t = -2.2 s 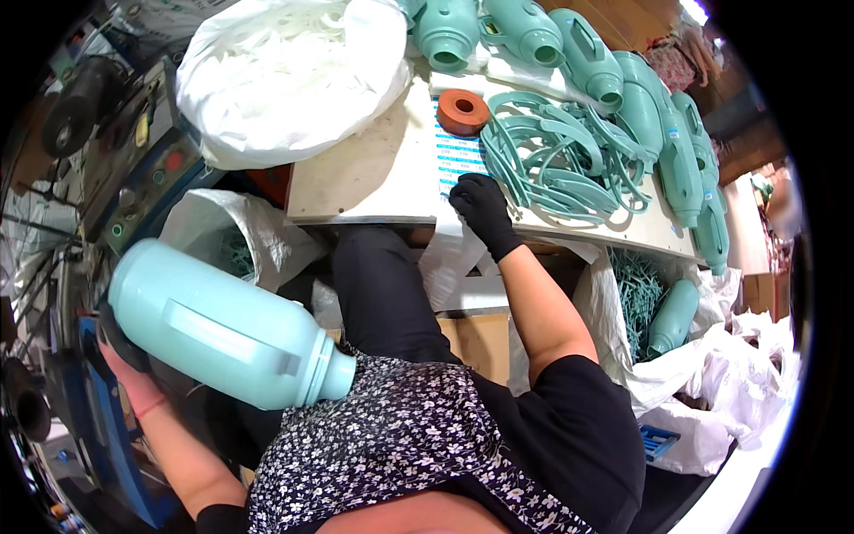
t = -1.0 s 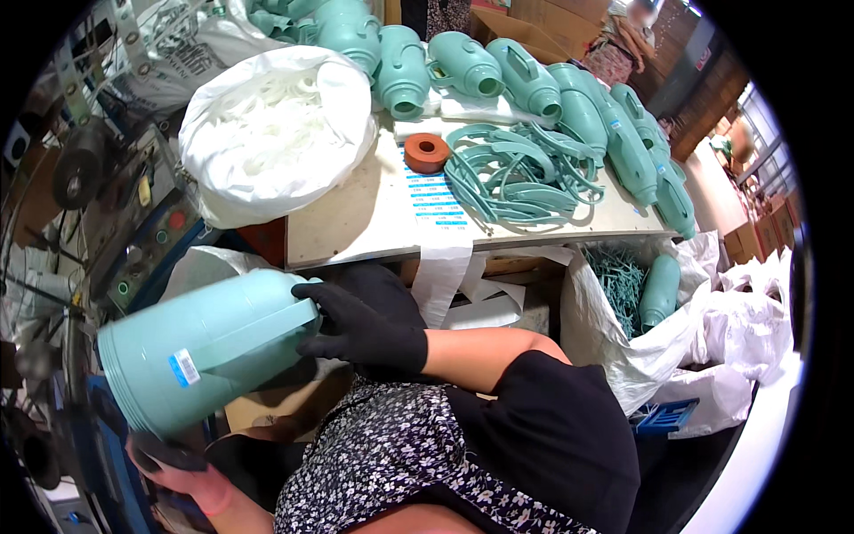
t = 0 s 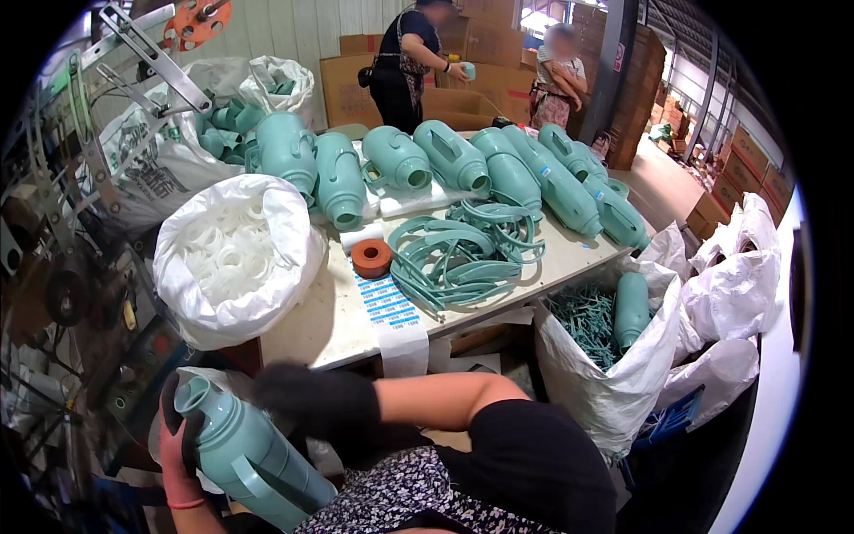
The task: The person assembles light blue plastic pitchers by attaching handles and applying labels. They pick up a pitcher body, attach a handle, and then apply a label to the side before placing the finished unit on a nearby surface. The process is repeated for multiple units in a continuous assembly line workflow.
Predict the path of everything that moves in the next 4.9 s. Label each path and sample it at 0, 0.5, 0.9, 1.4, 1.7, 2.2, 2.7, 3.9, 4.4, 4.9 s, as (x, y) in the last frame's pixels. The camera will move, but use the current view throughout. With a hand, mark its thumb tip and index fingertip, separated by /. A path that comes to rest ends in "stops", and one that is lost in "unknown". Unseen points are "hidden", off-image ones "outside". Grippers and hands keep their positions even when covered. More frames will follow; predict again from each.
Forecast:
light blue plastic pitcher: (251, 454) (245, 466) (243, 469) (243, 477) (225, 482) (236, 475) (283, 503) (327, 458) (308, 443) (325, 429)
curved light blue carrying handle: hidden (412, 239) (393, 230) (376, 227) (325, 223) (233, 228) (159, 368) (229, 368) (259, 337) (282, 450)
left hand: (198, 417)/(175, 374) (175, 430)/(161, 400) (166, 427)/(159, 402) (168, 444)/(151, 418) (180, 460)/(152, 436) (237, 490)/(180, 463) outside (252, 462)/(249, 446) (251, 413)/(229, 386) (278, 488)/(271, 469)
right hand: (287, 419)/(262, 407) (407, 285)/(407, 268) (399, 277)/(405, 260) (402, 272)/(405, 269) (388, 277)/(386, 269) (334, 316)/(335, 290) (236, 411)/(234, 423) (298, 412)/(288, 407) (316, 470)/(288, 403) (354, 392)/(346, 329)

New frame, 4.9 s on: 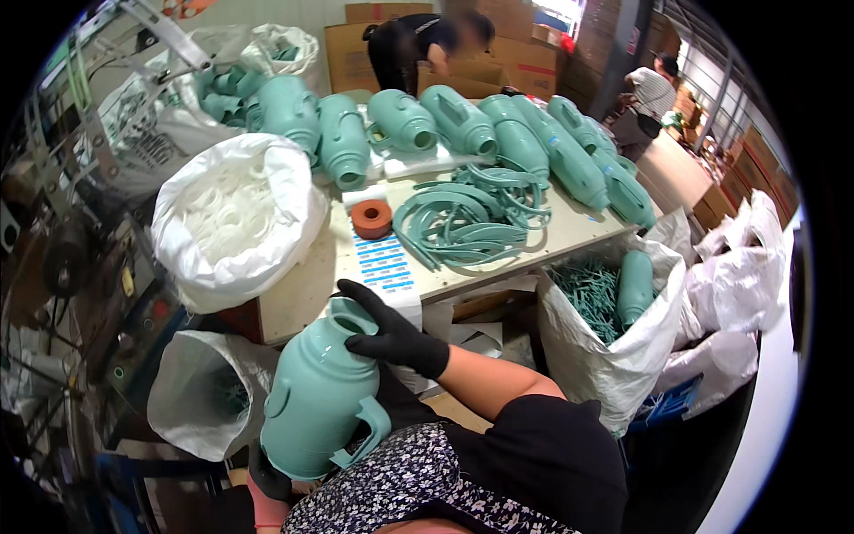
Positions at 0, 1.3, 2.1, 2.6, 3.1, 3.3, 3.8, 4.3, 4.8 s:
light blue plastic pitcher: (320, 394) (368, 99) stops
light blue plastic pitcher: hidden hidden outside outside outside (156, 481) (222, 406) (237, 441) (247, 441)
thin light blue plastic sprue: hidden hidden hidden hidden hidden hidden (98, 442) (119, 468) (195, 448)
left hand: (274, 457)/(267, 437) (278, 494)/(269, 479) outside (190, 528)/(170, 510) (120, 497)/(104, 487) (114, 502)/(99, 493) (112, 479)/(92, 466) (122, 474)/(95, 458) (205, 456)/(170, 430)
right hand: (348, 351)/(340, 287) (271, 386)/(262, 371) (304, 456)/(286, 453) (308, 466)/(292, 453) (320, 427)/(312, 415) (330, 403)/(321, 390) (330, 406)/(322, 393) (311, 430)/(293, 423) (303, 418)/(289, 393)

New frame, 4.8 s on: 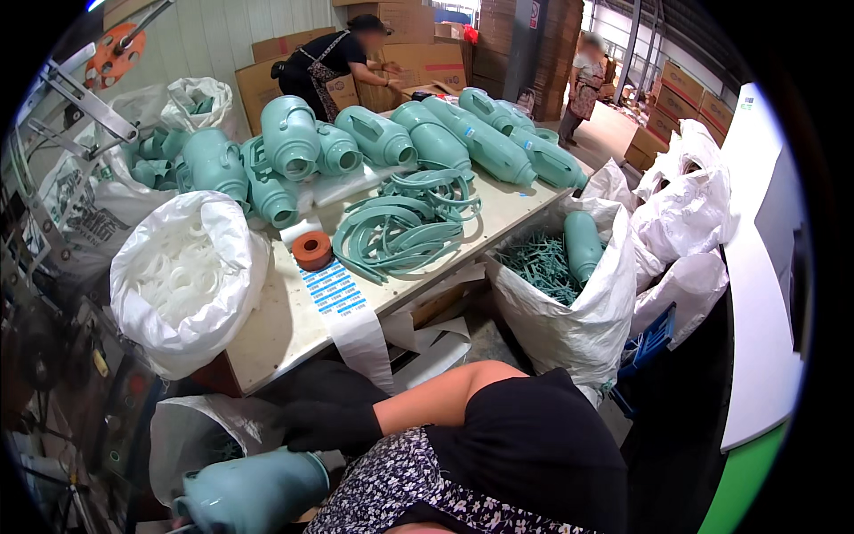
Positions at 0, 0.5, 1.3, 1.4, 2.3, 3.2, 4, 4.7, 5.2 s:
light blue plastic pitcher: (254, 491) (271, 495) (310, 500) (316, 501) (158, 499) (292, 476) (316, 463) (327, 464) (266, 439)
blue and white barcode label: hidden hidden hidden hidden hidden hidden hidden (346, 309) (292, 347)
thin light blue plastic sprue: (206, 508) (272, 463) (240, 481) (255, 478) hidden hidden hidden hidden hidden
left hand: (218, 516)/(179, 499) (304, 471)/(252, 454) (269, 479)/(209, 469) (287, 483)/(222, 468) (188, 522)/(178, 533) (349, 467)/(303, 424) (237, 465)/(227, 461) (235, 488)/(233, 486) (191, 461)/(170, 441)
right hand: (297, 453)/(278, 433) (304, 478)/(291, 473) (274, 496)/(257, 492) (288, 499)/(269, 494) (206, 287)/(202, 284) (342, 461)/(331, 461) (355, 480)/(350, 481) (351, 312)/(346, 302) (306, 339)/(280, 313)

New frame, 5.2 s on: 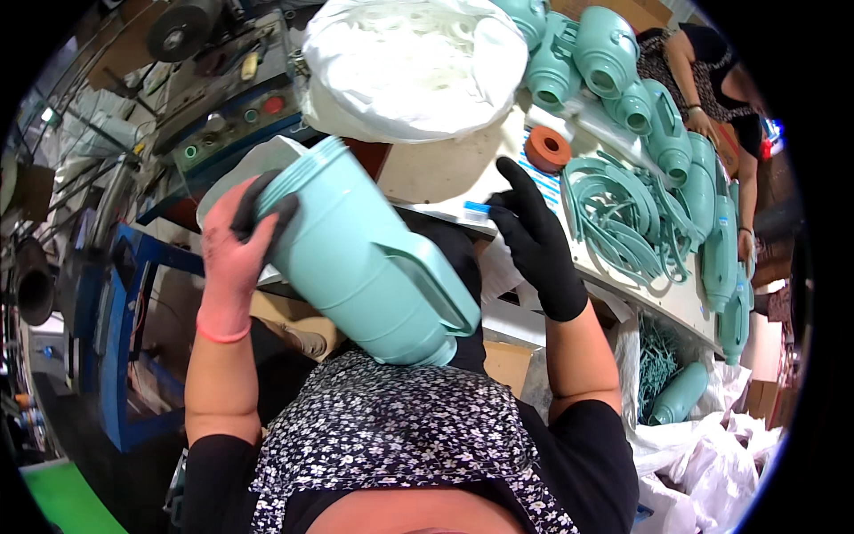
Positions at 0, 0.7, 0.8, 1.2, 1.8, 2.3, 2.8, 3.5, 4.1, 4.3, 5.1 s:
light blue plastic pitcher: (363, 260) (308, 241) (334, 225) (309, 280) (260, 280) (274, 308) (258, 344) (325, 324) (312, 320) (276, 318) outside
curved light blue carrying handle: hidden hidden hidden (593, 171) (583, 161) (548, 85) (172, 191) (190, 238) (228, 224) (174, 310) outside
blue and white barcode label: (476, 211) (265, 219) (293, 225) hidden hidden hidden hidden hidden hidden hidden hidden
left hand: (266, 216)/(262, 181) (182, 262)/(175, 241) (196, 285)/(199, 264) (238, 250)/(222, 183) (175, 292)/(151, 240) (215, 347)/(174, 296) (294, 405)/(237, 384) (278, 282)/(289, 264) (290, 244)/(276, 216) (272, 258)/(268, 244) (259, 292)/(254, 264)
right hand: (495, 218)/(496, 173) (421, 286)/(419, 223) (446, 239)/(445, 199) (329, 324)/(299, 310) (560, 188)/(564, 186) (542, 169)/(548, 159) (336, 180)/(318, 190) (376, 233)/(357, 223) (355, 357)/(340, 289) (369, 356)/(375, 280) (591, 73)/(618, 72)

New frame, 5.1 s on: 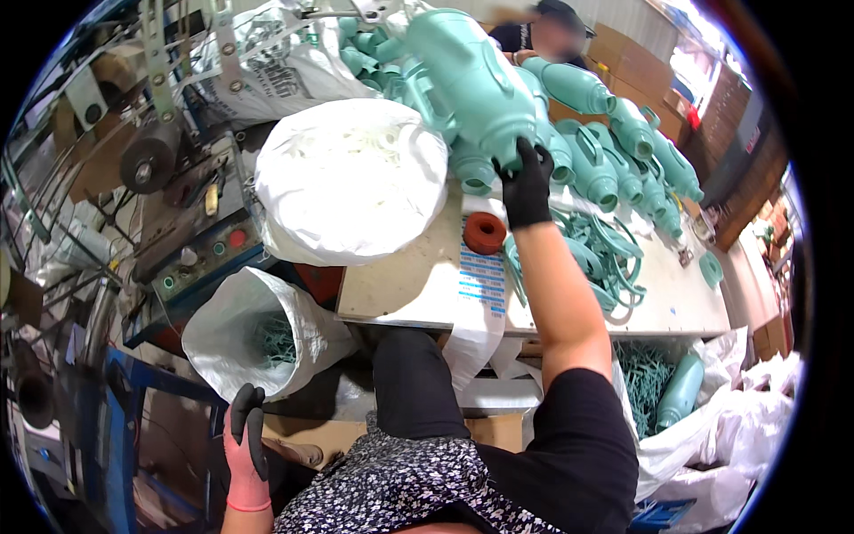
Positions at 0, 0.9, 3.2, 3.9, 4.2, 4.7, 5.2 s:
light blue plastic pitcher: hidden outside (323, 406) (319, 406) (312, 412) (267, 369) (275, 421)
thin light blue plastic sprue: hidden hidden hidden (406, 328) (390, 325) (375, 324) (382, 382)
left hand: (254, 414)/(244, 390) outside (257, 432)/(249, 406) unknown
right hand: (505, 153)/(530, 139) (299, 428)/(276, 412) (422, 344)/(406, 340) (410, 335)/(399, 340) (390, 336)/(376, 342) (363, 347)/(350, 324) (380, 401)/(377, 390)

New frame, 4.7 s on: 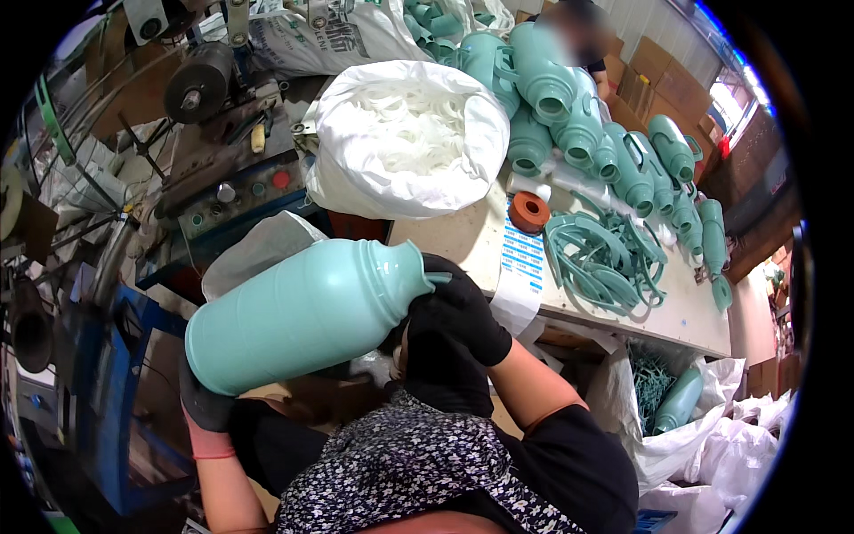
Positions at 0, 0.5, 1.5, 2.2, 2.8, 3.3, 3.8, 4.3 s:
light blue plastic pitcher: (304, 315) (298, 373) (314, 279) (232, 345) (376, 378) (360, 376) (374, 383) (370, 384)
white plastic ring: hidden hidden hidden (388, 145) (414, 301) hidden hidden hidden
thin light blue plastic sprue: (438, 278) (424, 341) (369, 254) hidden hidden hidden hidden hidden
left hand: (210, 361)/(209, 335) (195, 401)/(200, 390) (271, 359)/(225, 324) (233, 411)/(125, 363) (382, 394)/(358, 329) (440, 414)/(436, 359) (304, 332)/(296, 323) (280, 348)/(272, 337)
right hand: (423, 300)/(412, 275) (421, 360)/(417, 349) (354, 304)/(356, 292) (387, 148)/(381, 144) (417, 326)/(412, 304) (445, 416)/(436, 411) (475, 413)/(465, 410) (537, 302)/(539, 297)

